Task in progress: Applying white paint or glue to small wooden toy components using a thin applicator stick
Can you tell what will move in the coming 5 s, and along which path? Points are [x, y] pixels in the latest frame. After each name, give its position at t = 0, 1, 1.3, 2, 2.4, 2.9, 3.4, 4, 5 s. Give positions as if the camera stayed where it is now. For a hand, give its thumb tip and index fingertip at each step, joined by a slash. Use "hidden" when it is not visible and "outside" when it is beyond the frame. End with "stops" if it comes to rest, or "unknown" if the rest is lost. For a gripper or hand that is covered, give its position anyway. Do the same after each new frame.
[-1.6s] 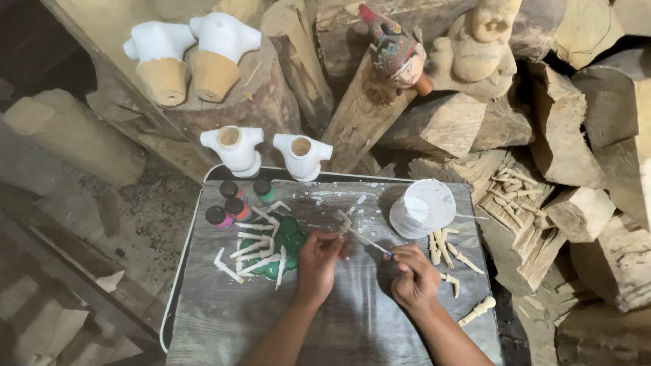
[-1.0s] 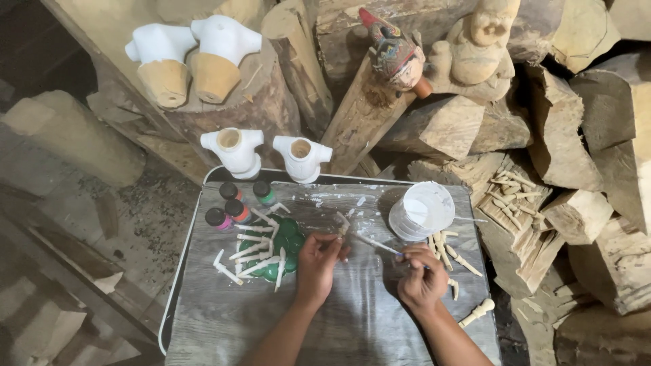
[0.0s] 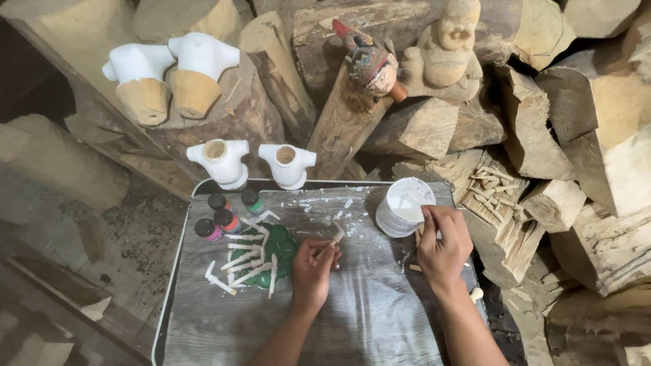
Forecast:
thin paintbrush with blue handle: [424, 209] [440, 207] [420, 207] [416, 228] [389, 241] stops
right hand: [429, 210]/[425, 209] [450, 208]/[442, 208] [430, 210]/[423, 207] [464, 237]/[458, 237] [421, 244]/[415, 243] [412, 234]/[408, 239] [421, 236]/[416, 238] stops

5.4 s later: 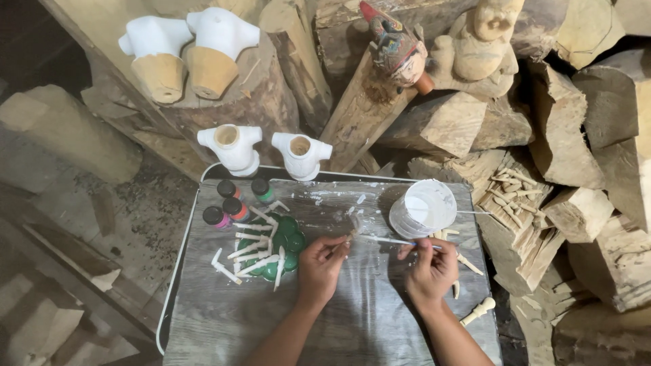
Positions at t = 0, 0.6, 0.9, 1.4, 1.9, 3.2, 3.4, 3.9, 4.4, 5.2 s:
right hand: [430, 243]/[425, 245] [431, 251]/[426, 249] [433, 253]/[428, 250] [430, 244]/[428, 244] [427, 255]/[425, 253] [426, 249]/[423, 249] [427, 256]/[425, 256] [435, 254]/[433, 256] [426, 253]/[425, 251] [424, 256]/[422, 255]

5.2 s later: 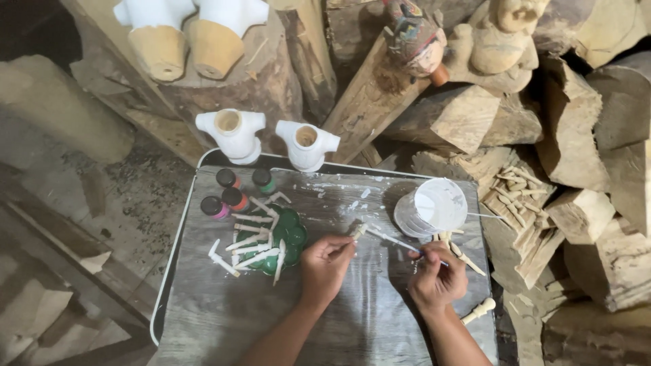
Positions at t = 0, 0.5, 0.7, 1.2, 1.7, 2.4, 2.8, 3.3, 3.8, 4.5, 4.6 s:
thin paintbrush with blue handle: [400, 243] [393, 252] [389, 257] [391, 250] [392, 248] [395, 246] [397, 245] [402, 243] stops
right hand: [434, 257]/[431, 256] [429, 280]/[428, 274] [418, 281]/[416, 275] [419, 270]/[416, 264] [431, 268]/[427, 265] [432, 265]/[426, 261] [430, 261]/[427, 258] [438, 256]/[433, 256] [436, 257]/[428, 254] stops

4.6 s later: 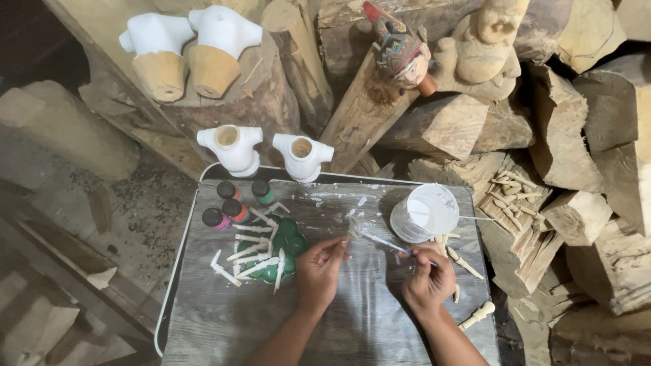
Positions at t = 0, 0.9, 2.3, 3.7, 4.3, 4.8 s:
left hand: [345, 245]/[345, 239] [345, 247]/[343, 240] [347, 247]/[337, 248] stops

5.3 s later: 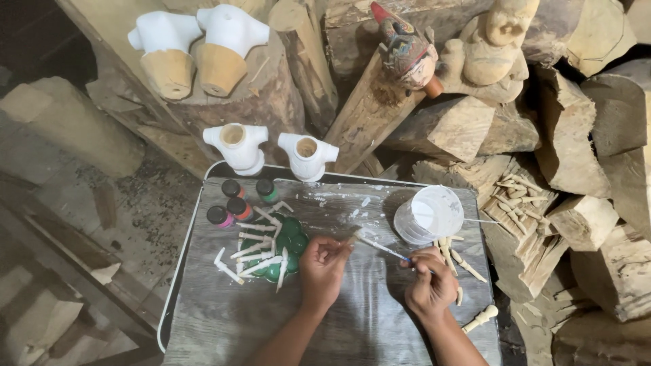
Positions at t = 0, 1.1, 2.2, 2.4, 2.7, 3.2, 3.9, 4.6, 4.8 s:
thin paintbrush with blue handle: [392, 252] [392, 252] [393, 256] [392, 251] [393, 251] [396, 250] [393, 254] [406, 259] [480, 261]
right hand: [424, 267]/[418, 266] [426, 267]/[419, 264] [428, 268]/[422, 264] [429, 267]/[422, 264] [428, 268]/[422, 264] [433, 266]/[426, 264] [428, 270]/[421, 267] [440, 273]/[432, 273] [495, 280]/[493, 270]

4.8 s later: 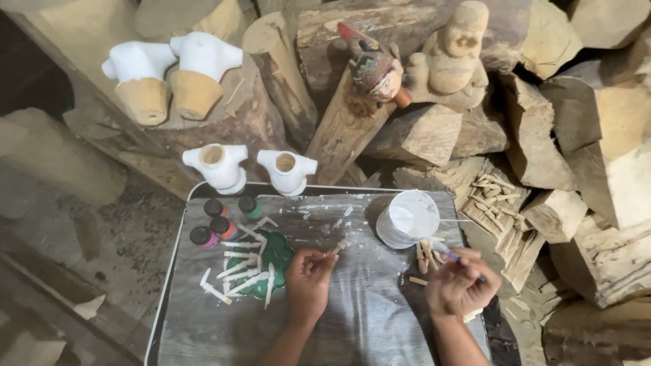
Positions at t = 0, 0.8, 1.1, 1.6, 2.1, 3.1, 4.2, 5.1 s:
thin paintbrush with blue handle: [458, 259] [427, 218] [423, 214] [450, 221] [449, 223] [386, 245] [394, 247] [399, 244]
right hand: [473, 276]/[471, 266] [433, 220]/[434, 216] [426, 217]/[427, 215] [460, 225]/[459, 219] [466, 225]/[459, 223] [411, 244]/[411, 249] [421, 254]/[422, 253] [427, 238]/[426, 245]

